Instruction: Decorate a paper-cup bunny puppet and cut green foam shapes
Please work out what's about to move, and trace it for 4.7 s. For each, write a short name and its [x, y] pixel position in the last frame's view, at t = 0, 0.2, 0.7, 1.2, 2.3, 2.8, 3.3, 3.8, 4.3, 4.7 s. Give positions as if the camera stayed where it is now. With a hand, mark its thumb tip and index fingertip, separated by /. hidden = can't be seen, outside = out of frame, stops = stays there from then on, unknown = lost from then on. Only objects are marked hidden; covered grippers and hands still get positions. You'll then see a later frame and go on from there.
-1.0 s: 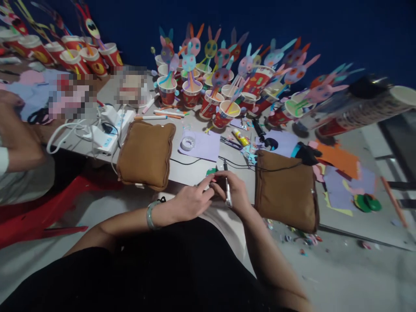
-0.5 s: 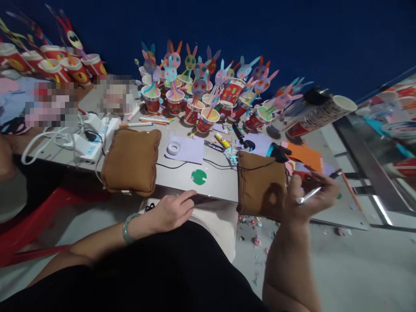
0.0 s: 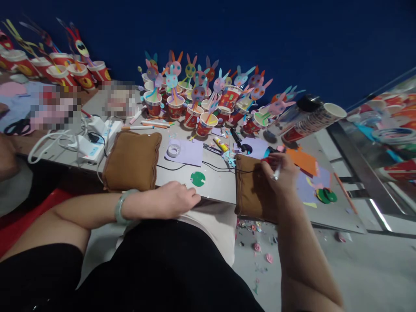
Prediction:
green foam cutout: [198, 179] [200, 179] [200, 179] [201, 178] [203, 179] [205, 178] [205, 156] [214, 144] [207, 147] [204, 146]
white pen with black tip: [278, 167] [248, 153] [265, 176] [277, 185] [229, 153] hidden hidden hidden hidden hidden
left hand: [190, 201]/[191, 201] [197, 185]/[197, 175] [197, 187]/[201, 173] [198, 184]/[201, 174] [198, 184]/[205, 177] [200, 182]/[212, 180] [200, 160]/[212, 153] [210, 147]/[218, 140] [204, 150]/[210, 144] [202, 149]/[207, 146]
right hand: [263, 162]/[268, 157] [240, 151]/[240, 145] [260, 169]/[260, 161] [269, 180]/[271, 168] [236, 154]/[230, 148] unknown

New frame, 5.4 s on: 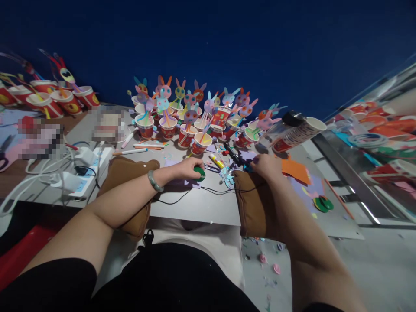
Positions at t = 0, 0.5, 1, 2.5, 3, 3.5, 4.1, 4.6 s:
green foam cutout: [200, 173] [198, 172] [198, 172] [202, 175] [207, 187] [207, 192] [208, 172] [209, 173]
black-handled scissors: [246, 163] [246, 163] [245, 159] hidden [208, 167] [198, 169] [193, 151] [203, 154]
lavender paper sheet: [250, 157] [273, 147] hidden [250, 155] stops
left hand: [198, 176]/[201, 173] [196, 175]/[200, 172] [196, 175]/[200, 172] [199, 177]/[200, 174] [202, 188]/[206, 187] [203, 194]/[206, 193] [206, 174]/[206, 172] [206, 174]/[206, 172]
right hand: [252, 162]/[254, 162] [282, 154]/[283, 154] [246, 159]/[245, 158] unknown

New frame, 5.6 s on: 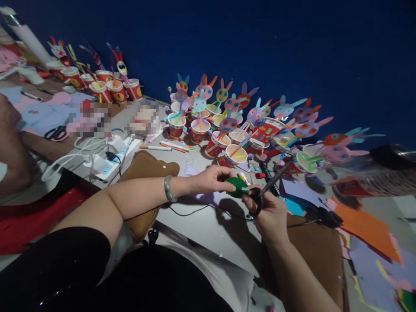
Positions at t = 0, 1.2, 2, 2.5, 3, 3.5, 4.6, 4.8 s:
green foam cutout: [237, 186] [247, 182] [248, 182] [249, 183] [239, 168] [233, 164] [232, 169] [232, 169]
black-handled scissors: [264, 190] [271, 188] [271, 188] [274, 186] [279, 186] [249, 192] [241, 192] [240, 191]
left hand: [241, 191]/[234, 186] [245, 188]/[229, 184] [240, 180]/[232, 180] [243, 184]/[234, 182] [235, 174]/[230, 175] [227, 169]/[228, 167] [224, 173]/[225, 172] [225, 173]/[224, 172]
right hand: [238, 196]/[247, 196] [244, 190]/[249, 198] [245, 189]/[248, 198] [247, 188]/[249, 197] [246, 191]/[253, 195] [239, 207]/[241, 204] [238, 211]/[240, 212] [237, 210]/[240, 212]

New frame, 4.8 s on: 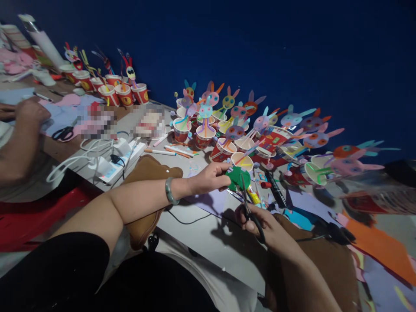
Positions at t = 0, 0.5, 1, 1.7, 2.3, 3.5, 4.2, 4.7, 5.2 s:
left hand: [230, 182]/[230, 182] [235, 181]/[232, 179] [241, 182]/[237, 181] [246, 185]/[237, 187] [243, 185]/[236, 186] [240, 183]/[233, 188] [239, 187]/[233, 190] [239, 187]/[232, 190] [240, 189]/[232, 193]
right hand: [243, 223]/[245, 224] [243, 221]/[245, 224] [240, 213]/[240, 219] [237, 213]/[236, 216] [238, 212]/[238, 217] [239, 211]/[240, 216] [240, 213]/[242, 218] stops

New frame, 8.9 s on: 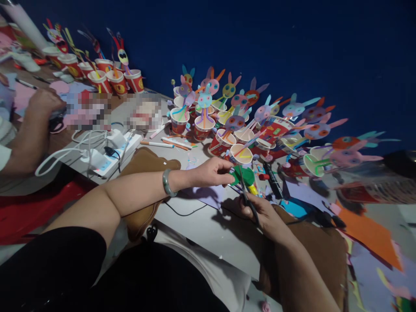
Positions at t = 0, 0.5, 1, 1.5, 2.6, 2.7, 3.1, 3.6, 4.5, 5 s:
left hand: [234, 181]/[228, 182] [235, 178]/[226, 180] [243, 178]/[229, 181] [241, 181]/[229, 185] [239, 180]/[228, 185] [240, 180]/[228, 185] [239, 180]/[231, 184] stops

